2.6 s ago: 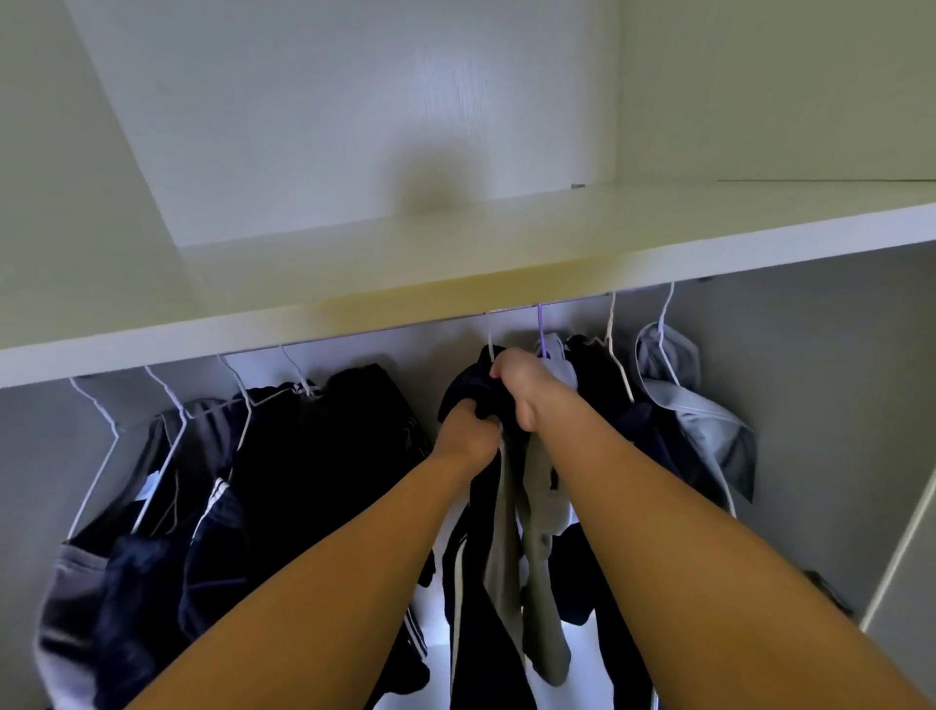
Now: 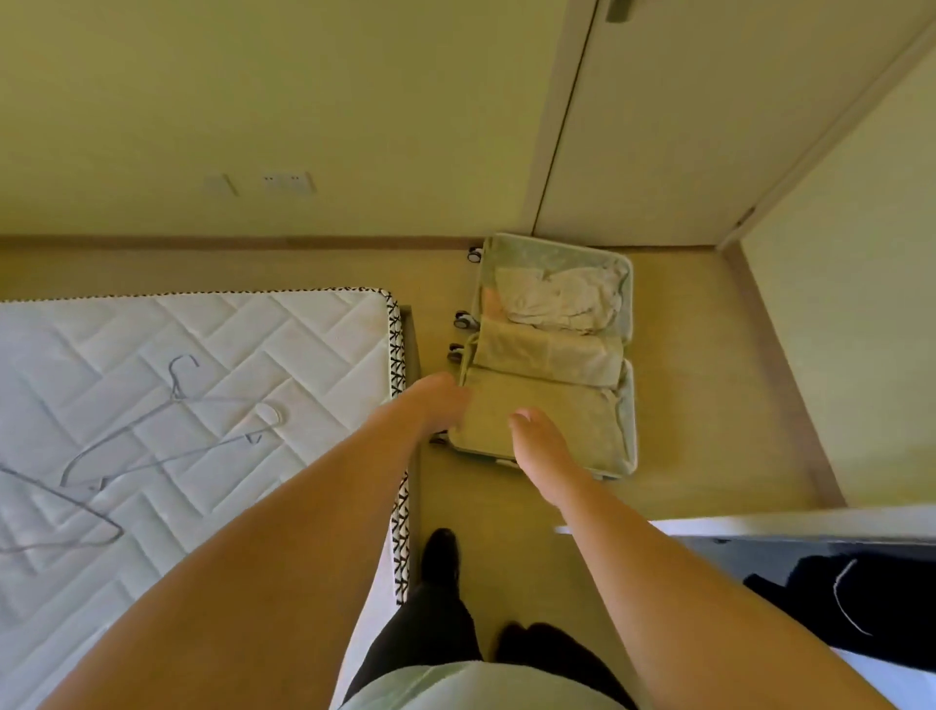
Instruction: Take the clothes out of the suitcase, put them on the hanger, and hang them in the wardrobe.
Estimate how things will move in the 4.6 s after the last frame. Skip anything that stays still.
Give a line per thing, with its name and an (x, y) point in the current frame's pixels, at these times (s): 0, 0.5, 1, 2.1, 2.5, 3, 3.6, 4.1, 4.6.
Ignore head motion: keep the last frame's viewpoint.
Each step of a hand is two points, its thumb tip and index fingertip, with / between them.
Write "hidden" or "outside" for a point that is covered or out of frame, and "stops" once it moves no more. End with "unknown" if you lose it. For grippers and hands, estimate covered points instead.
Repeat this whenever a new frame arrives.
white printed T-shirt: (559, 297) (559, 297) (559, 297) (557, 294) (529, 287) (442, 235) (267, 375) (280, 401) (305, 394)
white wire hanger: (175, 432) (175, 432) (175, 432) (175, 432) (175, 432) (175, 432) (175, 432) (175, 432) (194, 416)

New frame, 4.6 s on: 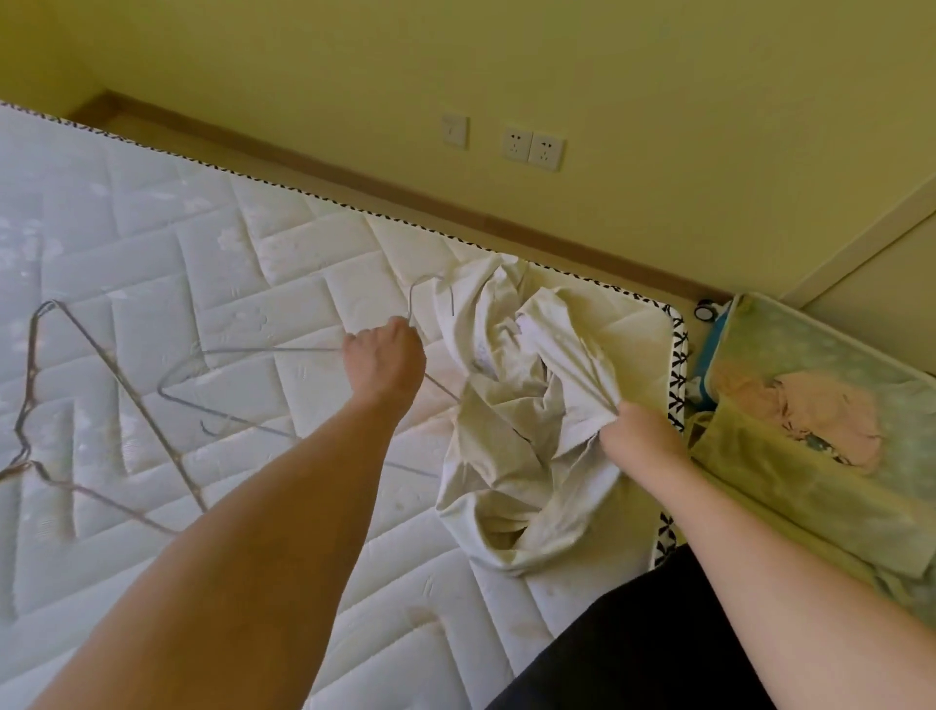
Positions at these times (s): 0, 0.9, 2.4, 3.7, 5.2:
white printed T-shirt: (524, 417) (568, 392) (861, 341) outside hidden
white wire hanger: (373, 388) (396, 204) outside hidden hidden
left hand: (401, 327)/(396, 342) outside/(457, 4) outside unknown
right hand: (616, 432)/(612, 426) (813, 230)/(800, 285) outside unknown

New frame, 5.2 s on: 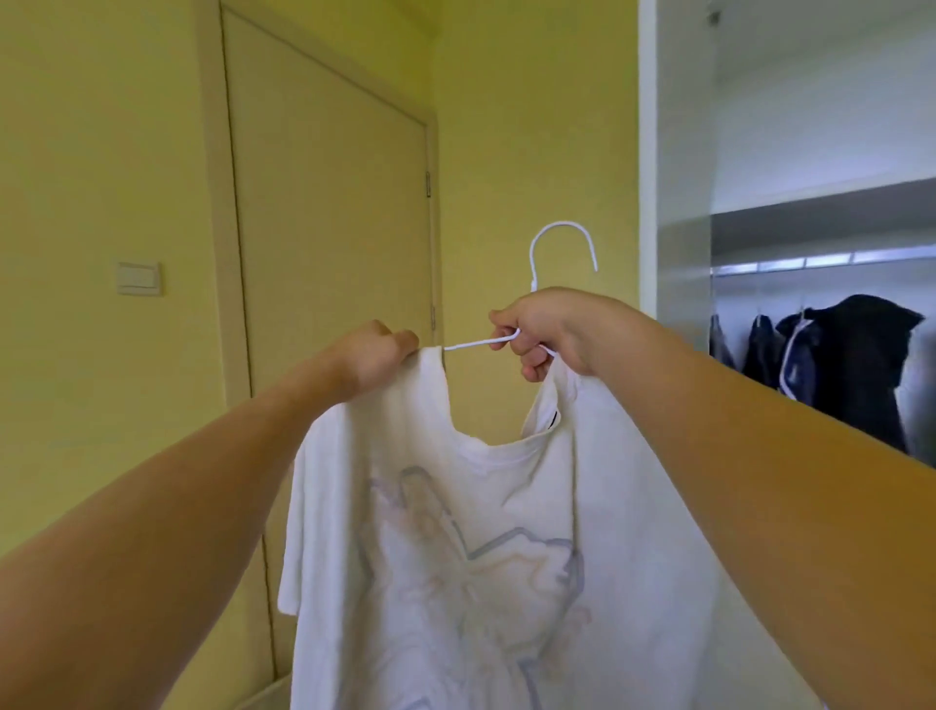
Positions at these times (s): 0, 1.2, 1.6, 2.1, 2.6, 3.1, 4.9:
white printed T-shirt: (490, 549) outside outside outside outside outside hidden
white wire hanger: (519, 359) outside outside outside outside outside hidden
left hand: (411, 344)/(390, 360) outside outside outside outside outside outside
right hand: (509, 330)/(496, 346) outside outside outside outside outside (511, 676)/(476, 670)

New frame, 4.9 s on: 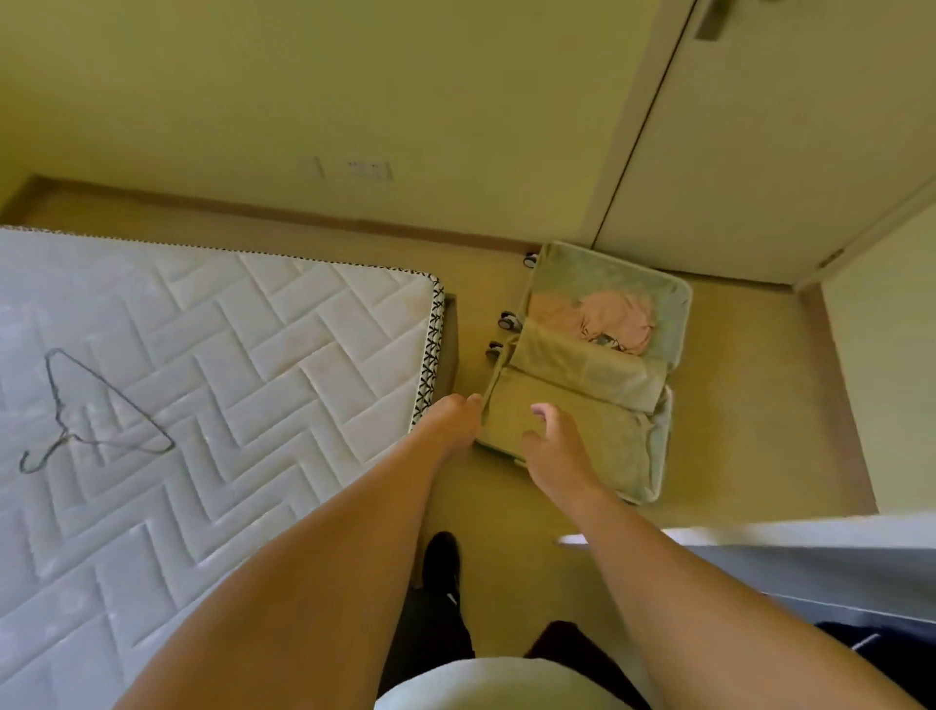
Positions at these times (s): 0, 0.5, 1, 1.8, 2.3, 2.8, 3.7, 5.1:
pink T-shirt with dog print: (597, 318) (597, 318) (597, 318) (594, 317) (586, 295) (489, 217) (271, 388) (284, 388)
pink wire hanger: (91, 413) (91, 413) (91, 413) (91, 413) (91, 413) (91, 413) (91, 413) (213, 336)

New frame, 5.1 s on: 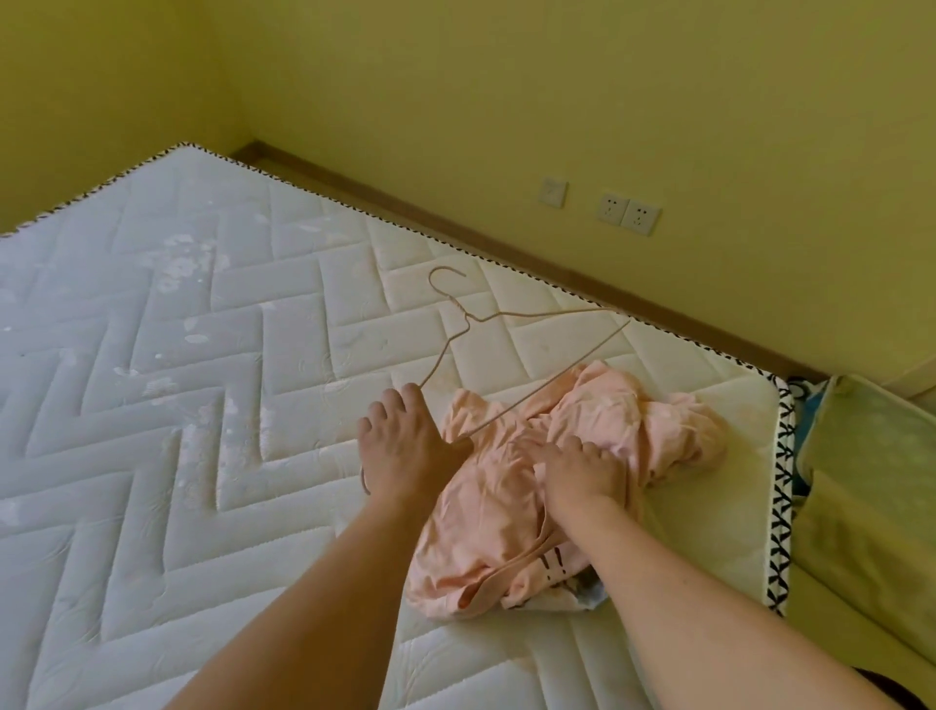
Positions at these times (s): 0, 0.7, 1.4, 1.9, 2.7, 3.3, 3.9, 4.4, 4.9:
pink T-shirt with dog print: (541, 490) (545, 477) (667, 427) (745, 429) outside outside hidden hidden hidden
pink wire hanger: (475, 366) (564, 288) (724, 213) (898, 232) outside outside hidden hidden hidden
left hand: (475, 429)/(413, 397) (526, 369)/(466, 318) (549, 275)/(543, 185) (677, 265)/(718, 151) outside outside unknown
right hand: (549, 466)/(548, 440) (617, 391)/(615, 397) outside/(933, 324) outside outside outside unknown

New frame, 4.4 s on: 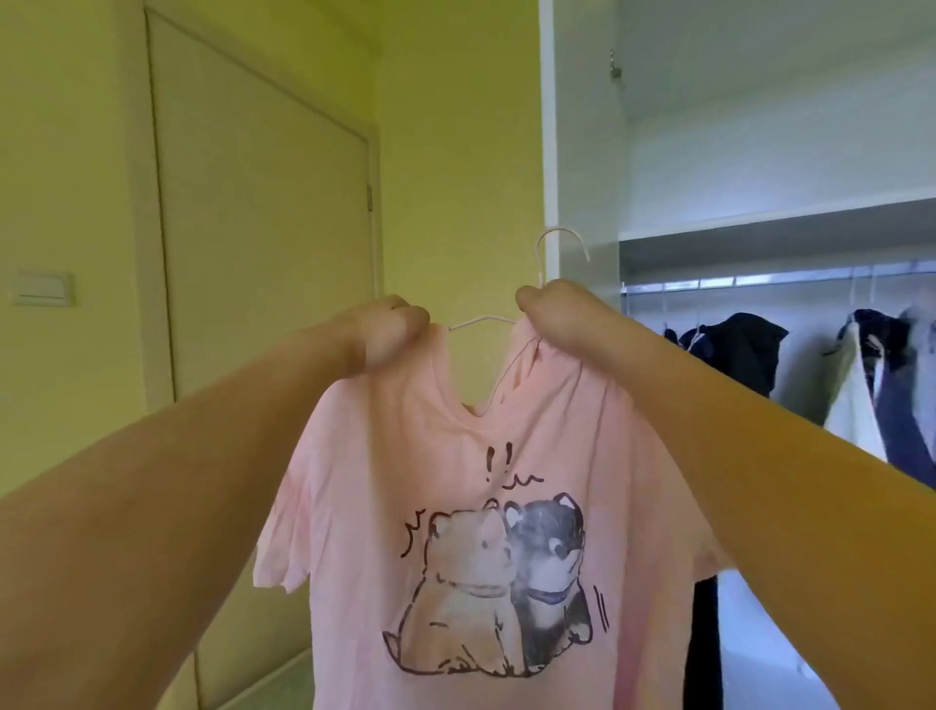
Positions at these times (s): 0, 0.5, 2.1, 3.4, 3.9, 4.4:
pink T-shirt with dog print: (490, 534) (797, 530) (735, 494) hidden (807, 434) (821, 419)
pink wire hanger: (505, 337) (824, 353) (767, 336) hidden (839, 299) (834, 266)
left hand: (423, 322)/(408, 345) (745, 354)/(729, 369) (730, 350)/(718, 363) unknown
right hand: (526, 294)/(534, 320) (822, 318)/(830, 345) (813, 393)/(801, 397) (903, 312)/(878, 312) (893, 331)/(878, 318) (773, 333)/(765, 309)

